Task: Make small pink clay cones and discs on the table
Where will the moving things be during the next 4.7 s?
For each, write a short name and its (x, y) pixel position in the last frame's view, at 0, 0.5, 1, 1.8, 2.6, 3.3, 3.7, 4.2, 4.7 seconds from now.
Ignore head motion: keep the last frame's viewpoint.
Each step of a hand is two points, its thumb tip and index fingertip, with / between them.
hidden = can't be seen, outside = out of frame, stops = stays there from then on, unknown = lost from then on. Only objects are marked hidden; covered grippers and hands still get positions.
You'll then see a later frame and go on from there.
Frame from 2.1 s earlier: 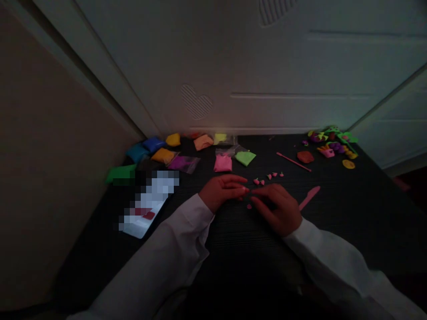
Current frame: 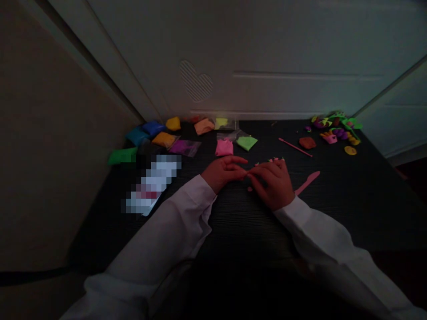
small pink clay piece: (247, 172) (245, 171) (258, 166) (254, 172) (257, 166) (265, 167) stops
right hand: (251, 177)/(248, 174) (252, 177)/(247, 172) (264, 171)/(260, 167) (255, 176)/(254, 172) (262, 170)/(260, 165) (269, 170)/(267, 168) (272, 163)/(270, 167) (274, 160)/(269, 160) (270, 164)/(267, 162)

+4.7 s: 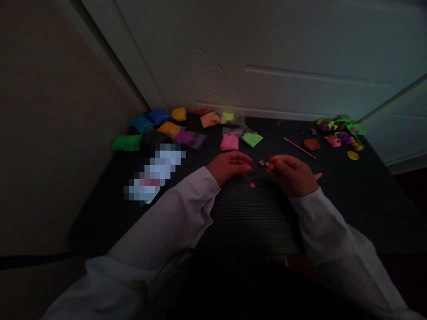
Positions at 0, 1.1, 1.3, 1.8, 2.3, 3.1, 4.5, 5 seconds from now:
left hand: (251, 168)/(250, 161) (250, 169)/(250, 162) (250, 168)/(250, 161) (250, 168)/(250, 161) (248, 165)/(249, 158) (245, 160)/(246, 154) stops
right hand: (277, 162)/(274, 160) (280, 162)/(277, 161) (279, 164)/(277, 160) (276, 168)/(275, 162) (273, 167)/(271, 167) (266, 172)/(268, 167) (274, 165)/(271, 169) (273, 166)/(267, 165)

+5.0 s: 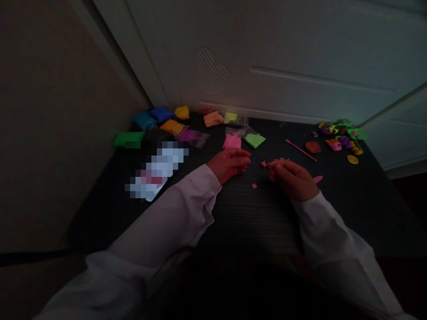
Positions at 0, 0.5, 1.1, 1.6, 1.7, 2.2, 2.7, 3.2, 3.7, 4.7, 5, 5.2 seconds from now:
small pink clay piece: (270, 165) (269, 166) (255, 177) (254, 175) (255, 174) (262, 173) (258, 176) (260, 175) (259, 175) (285, 167) stops
right hand: (276, 167)/(270, 167) (274, 170)/(271, 166) (257, 179)/(255, 175) (260, 188)/(256, 174) (260, 187)/(257, 173) (267, 183)/(262, 170) (267, 185)/(259, 174) (267, 184)/(261, 174) (263, 180)/(261, 173) (289, 173)/(289, 169) (289, 169)/(284, 164) (290, 169)/(287, 168)

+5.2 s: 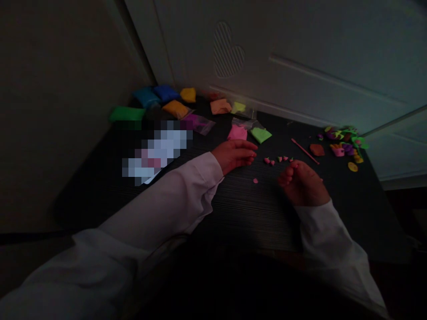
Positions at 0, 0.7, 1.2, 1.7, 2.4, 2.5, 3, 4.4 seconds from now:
small pink clay piece: (292, 165) (300, 167) (299, 166) (268, 174) stops
right hand: (297, 168)/(293, 166) (306, 166)/(299, 172) (301, 165)/(296, 169) (270, 176)/(270, 172) (274, 179)/(268, 171) (275, 180)/(268, 172) (271, 183)/(265, 172) (273, 184)/(266, 173)

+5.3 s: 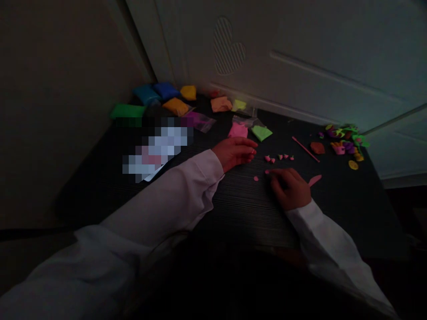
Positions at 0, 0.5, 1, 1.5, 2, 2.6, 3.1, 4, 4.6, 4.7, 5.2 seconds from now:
small pink clay piece: (267, 172) (266, 172) (265, 163) stops
left hand: (253, 151)/(256, 146) (251, 151)/(252, 147) (260, 153)/(258, 157) (266, 168)/(264, 165) stops
right hand: (274, 179)/(269, 171) (271, 174)/(268, 171) (269, 167)/(266, 165) stops

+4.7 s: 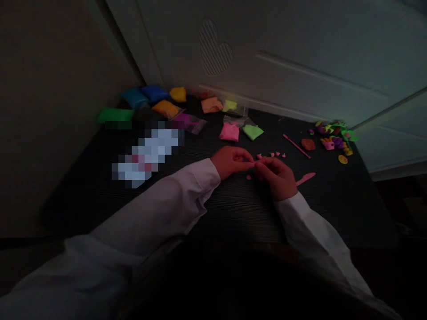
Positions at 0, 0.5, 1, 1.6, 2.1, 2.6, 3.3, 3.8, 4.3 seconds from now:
small pink clay piece: (256, 164) (256, 163) (252, 177) (252, 177) (253, 177) (251, 173) (250, 173) (251, 171) (249, 175)
left hand: (255, 165)/(253, 165) (255, 165)/(253, 164) (253, 159)/(253, 159) (253, 160)/(254, 160) (253, 163)/(254, 163) (240, 157)/(249, 148) (243, 157)/(235, 155) (247, 154)/(235, 155) (231, 175)/(230, 170)
right hand: (259, 165)/(257, 164) (259, 165)/(257, 164) (257, 177)/(255, 176) (256, 177)/(254, 176) (258, 176)/(257, 175) (255, 174)/(253, 174) (253, 174)/(250, 173) (253, 171)/(251, 170) (254, 175)/(251, 173)

